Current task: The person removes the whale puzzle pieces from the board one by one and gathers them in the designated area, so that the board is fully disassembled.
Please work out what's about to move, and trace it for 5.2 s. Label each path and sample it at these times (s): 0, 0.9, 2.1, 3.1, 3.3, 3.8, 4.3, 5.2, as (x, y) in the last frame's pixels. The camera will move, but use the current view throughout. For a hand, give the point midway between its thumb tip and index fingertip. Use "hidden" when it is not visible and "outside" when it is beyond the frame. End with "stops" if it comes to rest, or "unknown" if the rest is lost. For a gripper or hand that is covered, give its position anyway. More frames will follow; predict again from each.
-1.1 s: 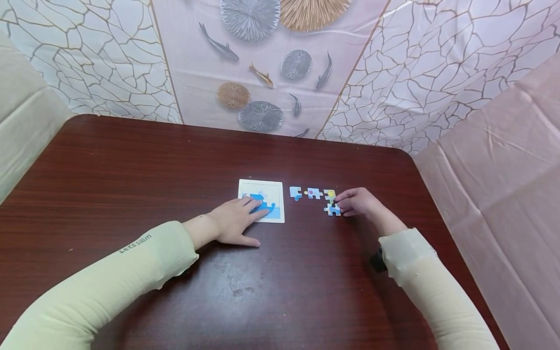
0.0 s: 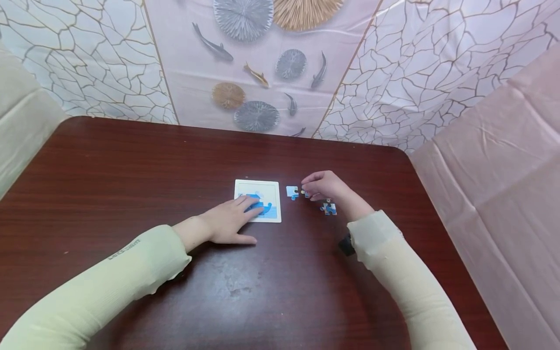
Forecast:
blue whale body puzzle piece: (257, 198) (257, 198) (258, 200) (257, 198) (260, 197) (274, 198) (289, 197) (309, 202)
left hand: (267, 223) (253, 224) (254, 226) unknown
right hand: (307, 186) (270, 189) (264, 191) (264, 189) (267, 189) (282, 190) (295, 189) (317, 195)

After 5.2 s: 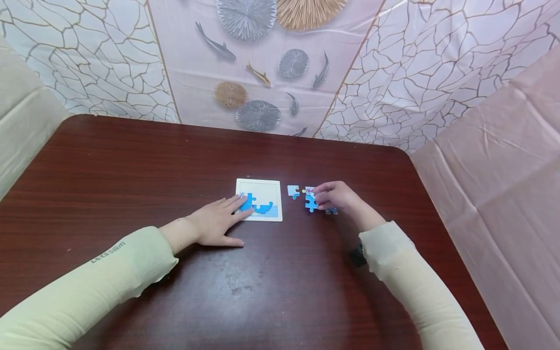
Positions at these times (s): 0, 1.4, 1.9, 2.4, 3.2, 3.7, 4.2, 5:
right hand: (319, 194) (323, 198) (322, 194) (303, 188) (265, 189) (258, 189) stops

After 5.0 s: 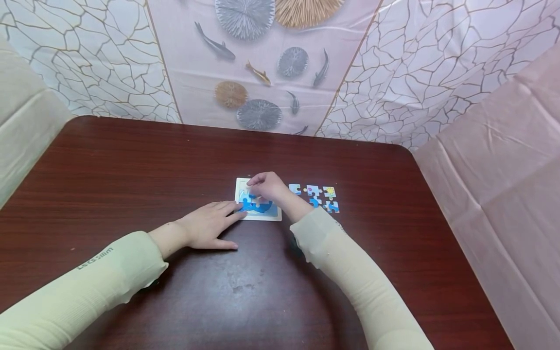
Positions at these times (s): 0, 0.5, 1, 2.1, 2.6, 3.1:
blue and white whale head puzzle piece: (246, 196) (246, 196) (246, 196) (258, 194) (270, 193) (280, 193)
right hand: (254, 189) (255, 192) (256, 192) (268, 189) (281, 188) (290, 188)

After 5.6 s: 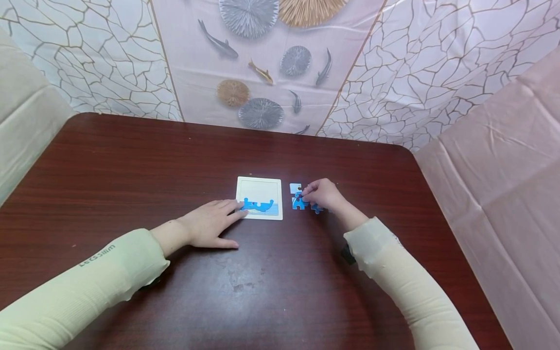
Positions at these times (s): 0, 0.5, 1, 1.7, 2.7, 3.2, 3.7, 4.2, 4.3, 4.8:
light blue whale tail corner puzzle piece: (271, 208) (271, 208) (271, 208) (271, 208) (272, 208) (271, 208) (271, 208) (271, 208) (272, 208) (284, 206)
left hand: (251, 228) (252, 226) (252, 225) (262, 231) (265, 231) unknown
right hand: (308, 196) (303, 192) (288, 193) (277, 195) (274, 196) (275, 195) (274, 197) (277, 200) (278, 200) (290, 200)

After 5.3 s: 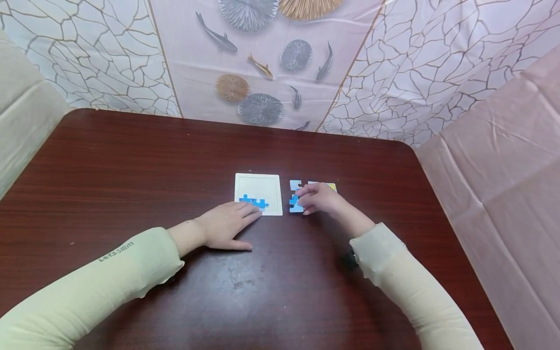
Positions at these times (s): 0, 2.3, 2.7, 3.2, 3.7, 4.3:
light blue whale tail corner puzzle piece: (297, 205) (335, 220) stops
right hand: (302, 199) (343, 213) (341, 209) (326, 200) (308, 197) (285, 196)

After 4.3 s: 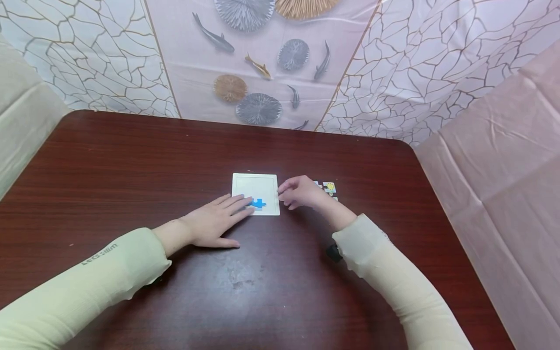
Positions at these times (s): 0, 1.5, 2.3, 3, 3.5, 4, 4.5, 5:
blue whale belly edge puzzle piece: (258, 205) (256, 204) (257, 204) (257, 204) (265, 202) (274, 201) (284, 201) (295, 205)
right hand: (284, 196) (265, 196) (264, 194) (263, 199) (273, 198) (284, 196) (294, 195) (305, 199)

